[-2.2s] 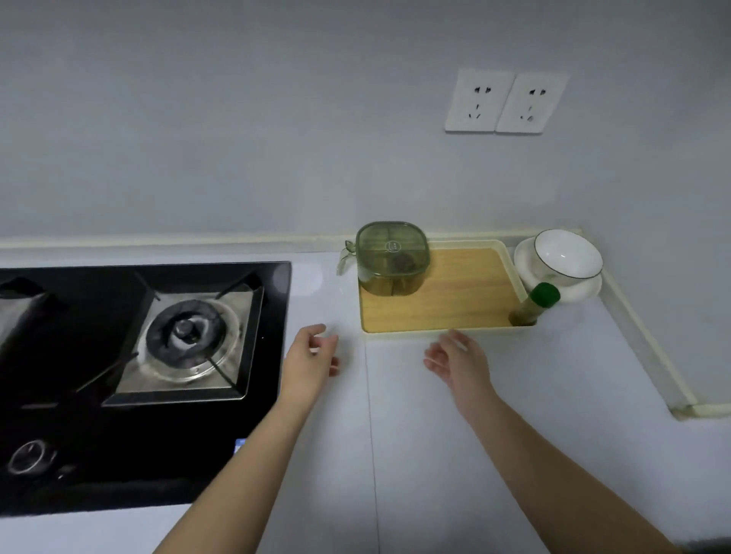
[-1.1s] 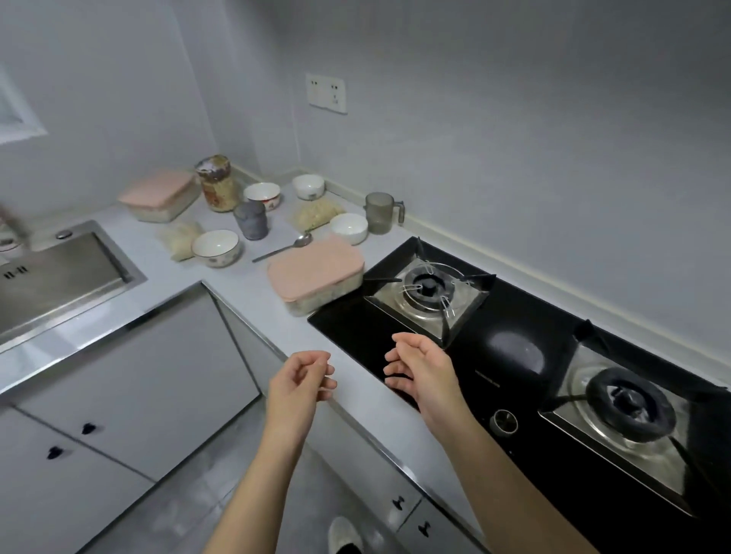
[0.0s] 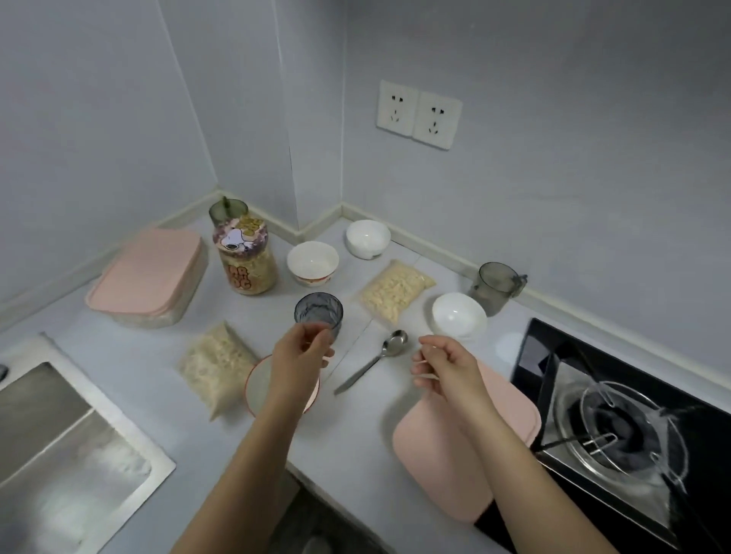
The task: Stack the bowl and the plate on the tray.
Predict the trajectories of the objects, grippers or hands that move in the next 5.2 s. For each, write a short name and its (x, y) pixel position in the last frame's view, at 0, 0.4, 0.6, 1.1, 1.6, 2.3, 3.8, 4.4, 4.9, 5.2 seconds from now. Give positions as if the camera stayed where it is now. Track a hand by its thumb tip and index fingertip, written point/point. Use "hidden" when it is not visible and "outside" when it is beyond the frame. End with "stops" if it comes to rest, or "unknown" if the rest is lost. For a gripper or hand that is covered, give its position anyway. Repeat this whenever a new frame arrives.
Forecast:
red-rimmed bowl: (265, 386) (265, 386) (265, 386) (285, 387) (273, 297) (266, 284) (363, 359) outside outside outside
white bowl with orange pattern: (313, 263) (313, 263) (313, 263) (313, 263) (313, 263) (314, 262) (385, 325) (552, 527) outside outside
left hand: (323, 334)/(330, 332) (340, 321)/(348, 316) (305, 331)/(312, 326) (252, 361)/(256, 355) (238, 270)/(258, 284) (235, 258)/(251, 271) (348, 292)/(370, 313) (510, 468)/(537, 502) outside outside
right hand: (425, 350)/(416, 344) (444, 332)/(447, 328) (398, 340)/(398, 335) (313, 387)/(306, 378) (301, 301)/(286, 290) (326, 269)/(328, 265) (409, 315)/(401, 324) outside outside outside

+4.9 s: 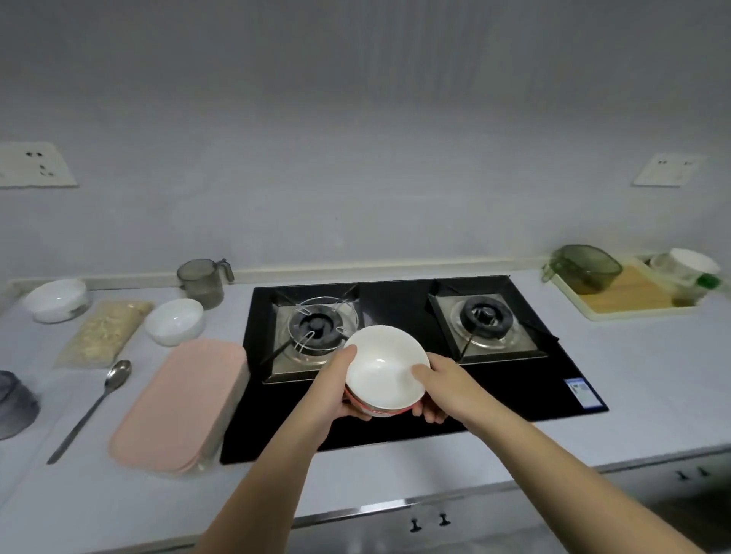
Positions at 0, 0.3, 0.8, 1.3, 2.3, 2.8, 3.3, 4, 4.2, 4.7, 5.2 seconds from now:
red-rimmed bowl: (380, 410) (490, 372) (631, 370) outside (697, 266) (691, 274) (689, 277) (707, 269) stops
white bowl with orange pattern: (385, 367) (499, 334) (647, 338) outside (707, 250) (699, 258) (695, 261) (704, 259) stops
left hand: (351, 347)/(365, 352) (469, 324)/(476, 328) (614, 326)/(611, 324) outside (682, 243)/(685, 246) (676, 253)/(684, 251) (673, 252)/(679, 250) (703, 248)/(698, 246) outside outside outside
right hand: (417, 374)/(398, 375) (525, 337)/(510, 339) (684, 353)/(658, 349) outside (727, 257)/(721, 257) (713, 267)/(716, 267) (711, 269)/(715, 269) outside outside outside outside

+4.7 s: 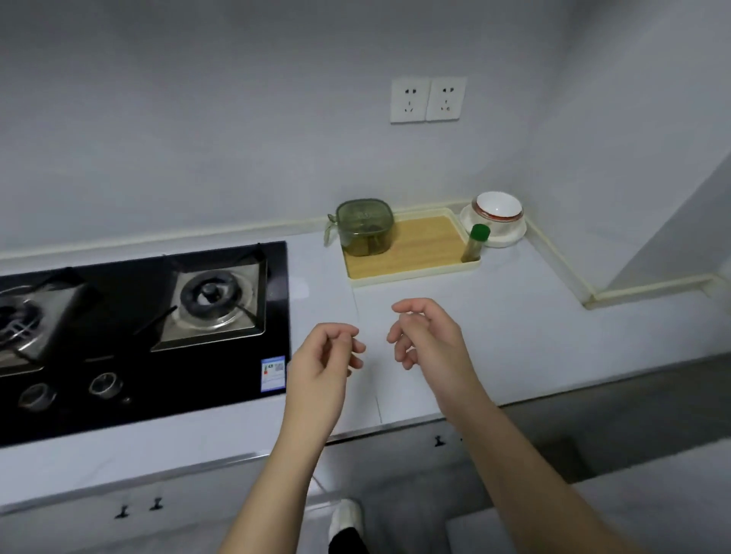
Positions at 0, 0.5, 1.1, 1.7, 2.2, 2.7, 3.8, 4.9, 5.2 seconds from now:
left hand: (343, 338)/(359, 336) outside outside outside outside outside outside outside outside
right hand: (403, 319)/(390, 311) (47, 458)/(11, 462) outside outside outside outside outside outside outside

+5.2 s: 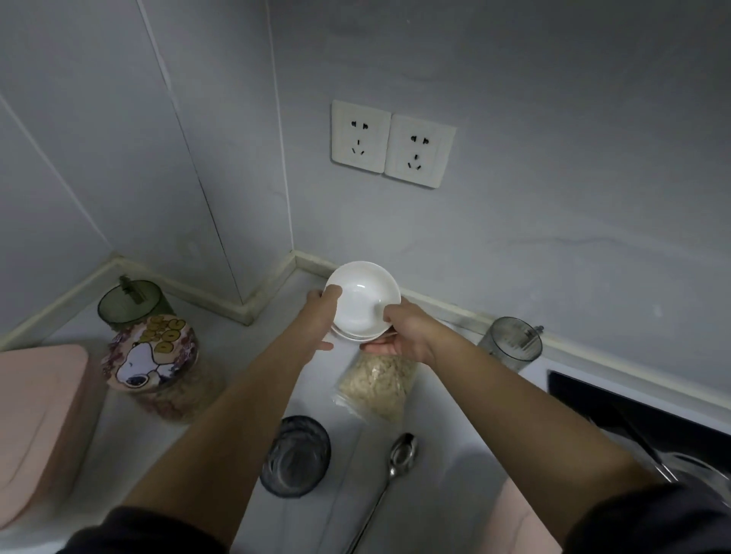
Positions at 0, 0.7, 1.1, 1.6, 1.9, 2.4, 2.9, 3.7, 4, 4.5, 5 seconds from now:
small white bowl: (362, 299) outside outside outside outside hidden hidden outside outside outside outside
small white bowl: (360, 339) outside outside outside outside hidden hidden outside outside outside outside
left hand: (335, 287)/(330, 294) outside outside outside outside unknown
right hand: (383, 320)/(369, 307) outside outside outside unknown

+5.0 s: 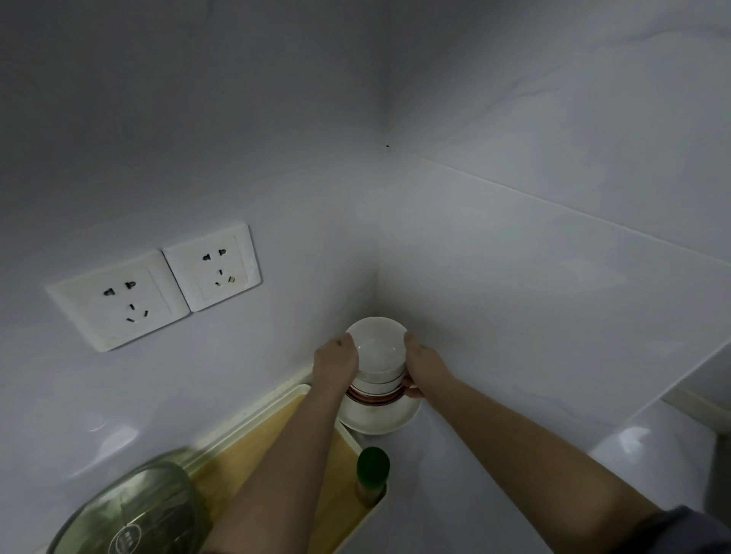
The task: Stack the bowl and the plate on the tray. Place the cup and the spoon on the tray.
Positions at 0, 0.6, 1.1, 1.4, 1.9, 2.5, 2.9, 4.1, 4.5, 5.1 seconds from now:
left hand: (343, 337)/(341, 347) (347, 412)/(344, 402) unknown
right hand: (408, 331)/(402, 352) (441, 397)/(425, 412) unknown

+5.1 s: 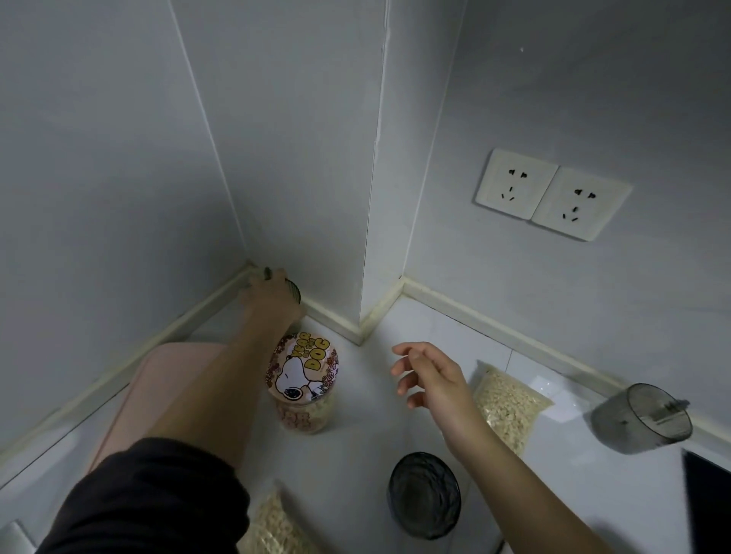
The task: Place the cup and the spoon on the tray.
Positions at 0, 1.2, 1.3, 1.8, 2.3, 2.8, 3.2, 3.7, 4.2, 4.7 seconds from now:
green translucent cup: (284, 295) (585, 444) (595, 457) outside outside hidden hidden hidden hidden hidden
gray translucent cup: (640, 419) (627, 418) (627, 416) (676, 465) outside outside hidden hidden hidden hidden
left hand: (300, 311)/(280, 277) (621, 483)/(606, 411) (632, 497)/(617, 420) outside/(646, 510) outside unknown
right hand: (411, 353)/(392, 355) (638, 435)/(645, 379) (640, 435)/(648, 383) (728, 527)/(730, 440) outside unknown

